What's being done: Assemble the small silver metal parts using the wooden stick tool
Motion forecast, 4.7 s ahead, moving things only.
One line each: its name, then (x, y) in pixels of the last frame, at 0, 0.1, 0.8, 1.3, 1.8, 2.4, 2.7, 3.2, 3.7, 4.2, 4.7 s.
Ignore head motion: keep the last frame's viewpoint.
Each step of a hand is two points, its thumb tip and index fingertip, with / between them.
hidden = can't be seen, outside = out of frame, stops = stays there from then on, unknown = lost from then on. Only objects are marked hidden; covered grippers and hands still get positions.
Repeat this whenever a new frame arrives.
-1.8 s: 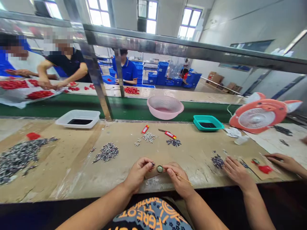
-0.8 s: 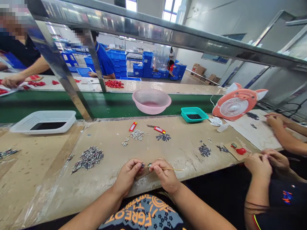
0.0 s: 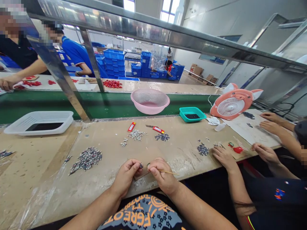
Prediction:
thin wooden stick: (161, 171) (161, 171) (164, 169) hidden hidden (153, 163) hidden hidden hidden (176, 147) (169, 143)
small dark gray part: (141, 165) (141, 166) (140, 165) (137, 164) (135, 161) (135, 160) (136, 162) (132, 162) (134, 160) (102, 156) hidden
small silver metal part: hidden hidden hidden hidden hidden (137, 160) (138, 162) (136, 165) (136, 160) (104, 157) hidden
left hand: (140, 163)/(141, 166) (140, 163)/(141, 166) (139, 162)/(140, 166) (135, 161)/(137, 164) (132, 160)/(134, 160) (134, 161)/(135, 159) (135, 163)/(136, 161) (134, 163)/(134, 157) (133, 161)/(132, 159) (108, 159)/(105, 153) (98, 157)/(96, 154)
right hand: (152, 169)/(148, 171) (152, 169)/(148, 172) (155, 167)/(150, 169) (148, 136)/(148, 135) (145, 138)/(145, 139) (141, 162)/(140, 159) (140, 163)/(140, 159) (144, 161)/(145, 158) (164, 154)/(164, 152) (173, 142)/(171, 141) (168, 140)/(166, 140)

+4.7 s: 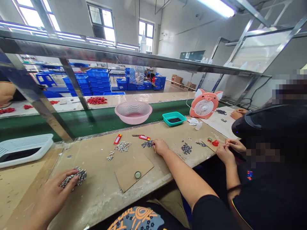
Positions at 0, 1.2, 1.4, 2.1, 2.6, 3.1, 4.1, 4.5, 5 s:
thin wooden stick: (155, 148) (147, 174) (146, 175) (149, 173) (147, 175) (146, 177) (150, 173) (148, 179) (148, 179)
left hand: (81, 175)/(79, 173) (134, 178)/(138, 171) (129, 177)/(134, 172) (124, 177)/(125, 178) (126, 178)/(127, 182) stops
right hand: (154, 146)/(153, 146) (135, 170)/(137, 166) (134, 170)/(134, 166) (141, 174)/(138, 177) (140, 175)/(135, 181) (138, 177)/(133, 182) (143, 172)/(140, 177) (141, 179)/(136, 183) (141, 179)/(135, 184)

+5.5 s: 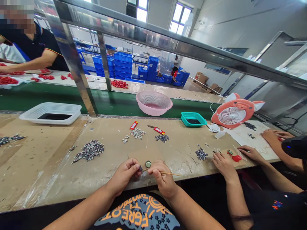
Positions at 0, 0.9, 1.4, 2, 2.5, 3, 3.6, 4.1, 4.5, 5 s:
thin wooden stick: (162, 173) (147, 139) (149, 136) (149, 146) (147, 162) (145, 162) (147, 167) (154, 166) (171, 146) (169, 141)
small dark gray part: (141, 169) (133, 159) (133, 160) (131, 155) (133, 156) (131, 156) (134, 159) (128, 157) hidden hidden
left hand: (140, 164)/(140, 169) (131, 156)/(132, 160) (131, 156)/(132, 160) (129, 153)/(130, 156) (131, 156)/(133, 156) (133, 158)/(132, 155) (135, 162)/(134, 157) (131, 158)/(130, 155) unknown
right hand: (155, 170)/(148, 173) (145, 134)/(145, 134) (146, 134)/(146, 133) (141, 141)/(140, 142) (138, 158)/(137, 157) (137, 160)/(136, 158) (138, 161)/(137, 160) (149, 160)/(148, 158) (170, 142)/(170, 140) (168, 138)/(168, 138)

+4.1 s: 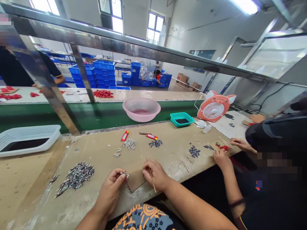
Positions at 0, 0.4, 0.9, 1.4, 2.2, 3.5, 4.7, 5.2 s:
thin wooden stick: (152, 177) (166, 150) (163, 145) (158, 157) (162, 176) (158, 172) stops
small dark gray part: hidden hidden hidden (153, 148) (136, 172) (137, 174) stops
right hand: (146, 171)/(144, 169) (164, 146)/(163, 144) (161, 143)/(162, 142) (154, 151)/(153, 150) (154, 175)/(148, 175) (148, 172)/(143, 176) (151, 172)/(150, 177) (149, 174)/(144, 178)

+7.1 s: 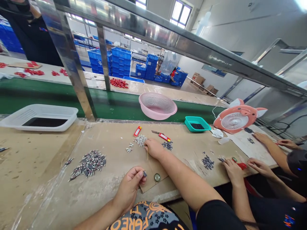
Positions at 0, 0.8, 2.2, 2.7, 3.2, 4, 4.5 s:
thin wooden stick: (148, 152) (151, 153) (158, 177) (158, 178) (159, 184) (173, 156) (164, 152)
left hand: (143, 172)/(144, 173) (143, 171)/(144, 173) (141, 171)/(141, 169) (143, 175)/(143, 170) (145, 177)/(142, 173) (102, 166)/(100, 161) (101, 165)/(102, 160)
right hand: (145, 148)/(145, 147) (148, 148)/(147, 149) (144, 172)/(147, 170) (145, 173)/(148, 171) (146, 176)/(149, 175) (172, 150)/(170, 148) (164, 146)/(163, 147)

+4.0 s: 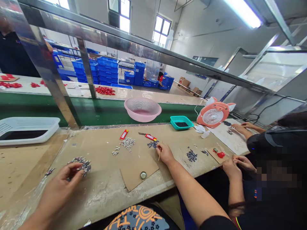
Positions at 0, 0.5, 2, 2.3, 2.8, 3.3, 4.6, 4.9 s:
thin wooden stick: (159, 154) (151, 151) (158, 179) (160, 172) (156, 173) (156, 178) (157, 174) (156, 174)
left hand: (86, 170)/(84, 165) (84, 168)/(86, 164) (136, 171)/(137, 172) stops
right hand: (158, 148)/(156, 147) (150, 146)/(150, 147) (148, 177)/(144, 179) (152, 171)/(146, 177) (148, 171)/(142, 177) (148, 176)/(141, 179) (150, 173)/(143, 178) (147, 173)/(141, 178)

